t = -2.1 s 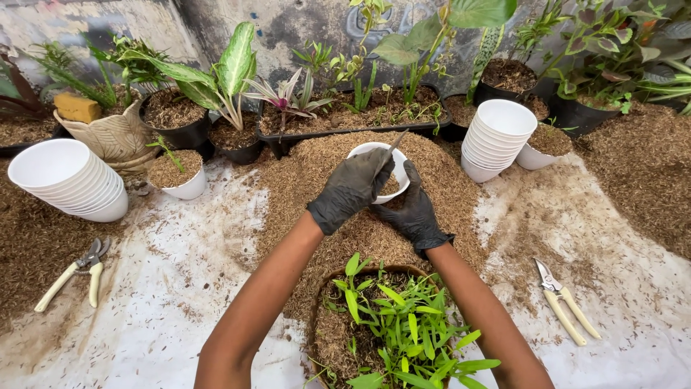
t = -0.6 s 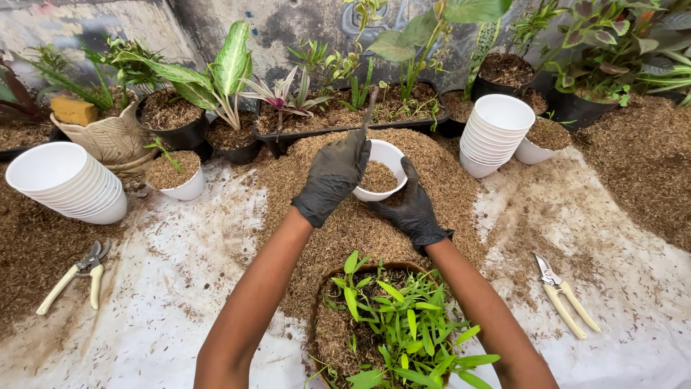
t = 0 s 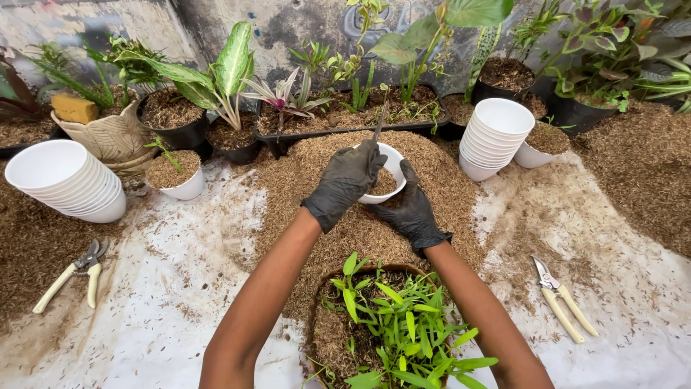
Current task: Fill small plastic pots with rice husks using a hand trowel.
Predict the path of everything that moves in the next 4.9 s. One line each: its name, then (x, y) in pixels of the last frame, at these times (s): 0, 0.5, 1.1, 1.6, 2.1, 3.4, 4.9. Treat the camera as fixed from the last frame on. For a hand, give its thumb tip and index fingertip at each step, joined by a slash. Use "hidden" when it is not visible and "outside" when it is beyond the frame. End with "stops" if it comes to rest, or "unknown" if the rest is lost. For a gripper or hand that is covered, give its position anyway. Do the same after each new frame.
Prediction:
black hand trowel: (376, 137) (380, 136) (256, 168) (227, 208) (237, 197) (291, 178) (228, 248)
left hand: (384, 162)/(376, 156) (388, 155)/(376, 142) (248, 183)/(256, 190) (226, 210)/(229, 214) (235, 201)/(240, 209) (285, 167)/(293, 188) (226, 255)/(232, 264)

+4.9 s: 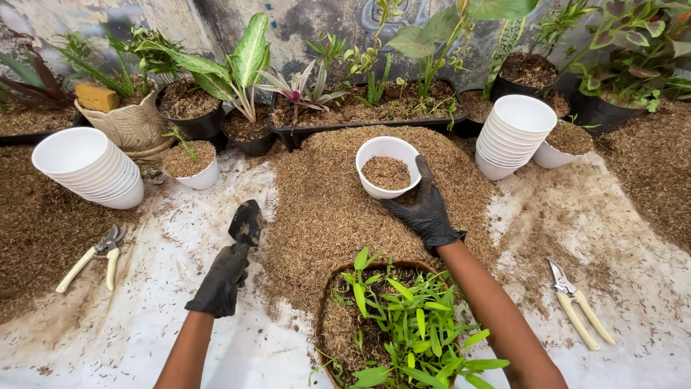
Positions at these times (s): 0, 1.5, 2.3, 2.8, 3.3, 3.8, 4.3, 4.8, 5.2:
black hand trowel: (243, 238) (364, 157) (250, 216) (274, 213) (297, 186) (361, 159) (366, 123) (369, 118) (384, 134)
left hand: (241, 245)/(246, 253) (364, 174)/(360, 184) (258, 222)/(255, 229) (280, 213)/(286, 221) (293, 184)/(302, 196) (358, 171)/(356, 182) (364, 139)/(368, 152) (393, 136)/(395, 130) (399, 151)/(396, 140)

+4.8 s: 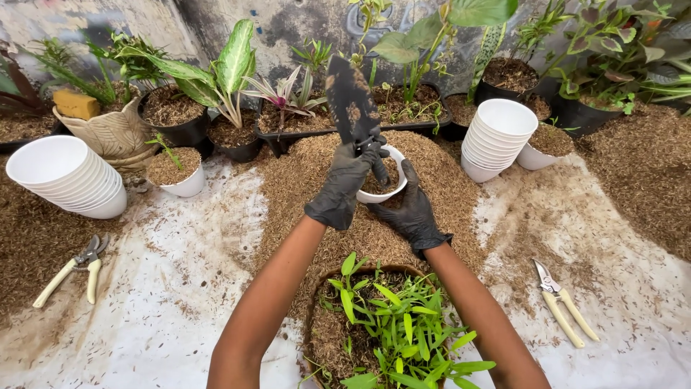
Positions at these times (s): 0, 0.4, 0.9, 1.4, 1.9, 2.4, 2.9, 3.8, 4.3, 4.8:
black hand trowel: (358, 122) (374, 137) (360, 135) (380, 132) (369, 146) (389, 145) (376, 136) (394, 130) (412, 138) (413, 137)
left hand: (383, 139)/(384, 133) (389, 154)/(385, 144) (388, 149)/(386, 144) (389, 151)/(382, 138) (387, 162)/(383, 148) (383, 165)/(387, 141) (383, 157)/(383, 149) (404, 155)/(390, 148) (382, 173)/(379, 157) (366, 167)/(370, 152)
right hand: (365, 205)/(404, 161) (367, 210)/(406, 162) (367, 209)/(405, 162) (369, 209)/(407, 163) (370, 211)/(406, 163) (371, 212)/(408, 163) (374, 213)/(411, 166) (404, 165)/(415, 143) (373, 156)/(384, 154) (368, 146)/(376, 146)

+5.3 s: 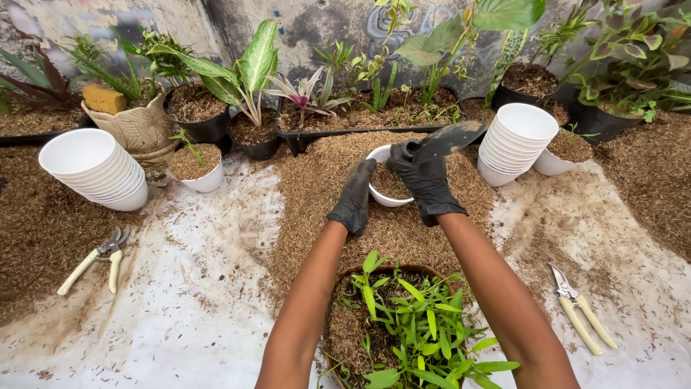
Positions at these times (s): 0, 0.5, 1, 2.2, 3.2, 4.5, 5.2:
black hand trowel: (432, 146) (432, 154) (437, 164) (440, 161) (441, 171) (424, 166) (431, 174)
small white plastic pot: (392, 176) (393, 180) (393, 181) (392, 184) (392, 203) (385, 196) (387, 191)
left hand: (370, 163)/(372, 156) (372, 163)/(377, 160) (380, 161)/(383, 161) (368, 172)/(372, 167) (366, 193)/(382, 180) (381, 192)/(379, 172) (392, 202)/(378, 170)
right hand: (385, 157)/(397, 147) (380, 162)/(396, 164) (399, 171)/(404, 165) (402, 170)/(402, 165) (387, 179)/(393, 173) (385, 189)/(386, 175) (395, 172)/(391, 165)

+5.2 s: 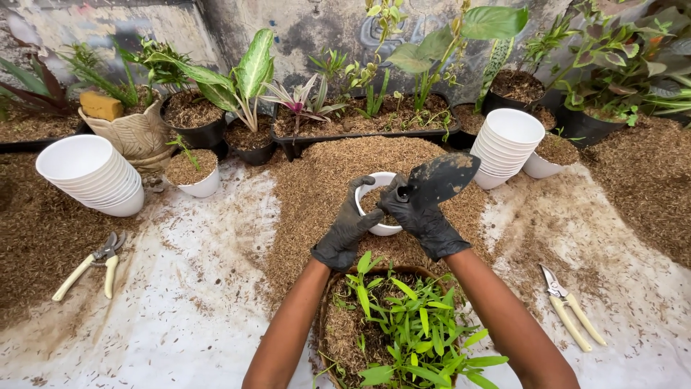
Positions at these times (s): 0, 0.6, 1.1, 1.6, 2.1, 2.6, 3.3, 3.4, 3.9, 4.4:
black hand trowel: (428, 185) (430, 182) (451, 173) (461, 197) (467, 200) (458, 198) (442, 207) (448, 204) (468, 203) (444, 196)
left hand: (390, 214)/(375, 181) (389, 209)/(377, 180) (392, 218)/(376, 179) (383, 222)/(368, 186) (385, 225)/(367, 186) (384, 226)/(366, 186) (380, 229)/(363, 187) (381, 229)/(364, 188) (383, 227)/(365, 188) (387, 225)/(368, 186)
right hand: (391, 183)/(388, 175) (382, 190)/(391, 172) (404, 186)/(406, 181) (417, 211)/(414, 193) (428, 210)/(422, 204) (419, 194)/(412, 189) (413, 204)/(405, 197) (420, 204)/(412, 197) (425, 204)/(416, 197) (413, 193)/(405, 186)

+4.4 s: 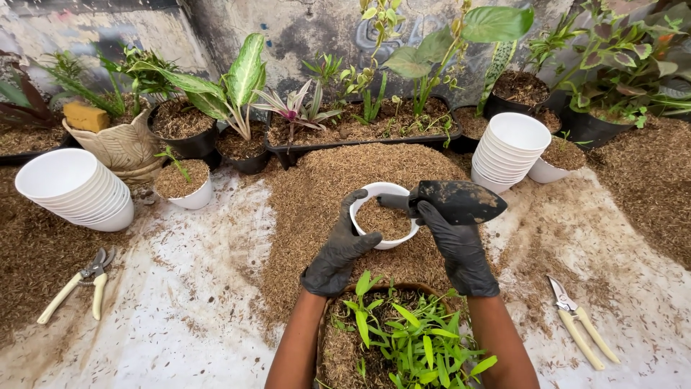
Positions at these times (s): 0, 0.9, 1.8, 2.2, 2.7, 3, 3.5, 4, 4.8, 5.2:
black hand trowel: (441, 203) (456, 214) (433, 214) (440, 209) (460, 214) (451, 219) (573, 220) (479, 197) (503, 230) (514, 231)
left hand: (383, 234)/(362, 193) (379, 236)/(359, 196) (386, 234)/(366, 192) (387, 237)/(366, 190) (384, 237)/(364, 195) (382, 238)/(364, 197) (382, 240)/(370, 198) (383, 239)/(371, 199) (374, 237)/(379, 235) (363, 228)/(373, 223)
right hand: (408, 201)/(400, 193) (426, 222)/(414, 212) (414, 213)/(401, 203) (419, 212)/(405, 202) (433, 222)/(416, 212) (418, 222)/(399, 214) (509, 215)/(513, 197) (483, 222)/(489, 214) (512, 243)/(533, 231) (515, 235)/(523, 258)

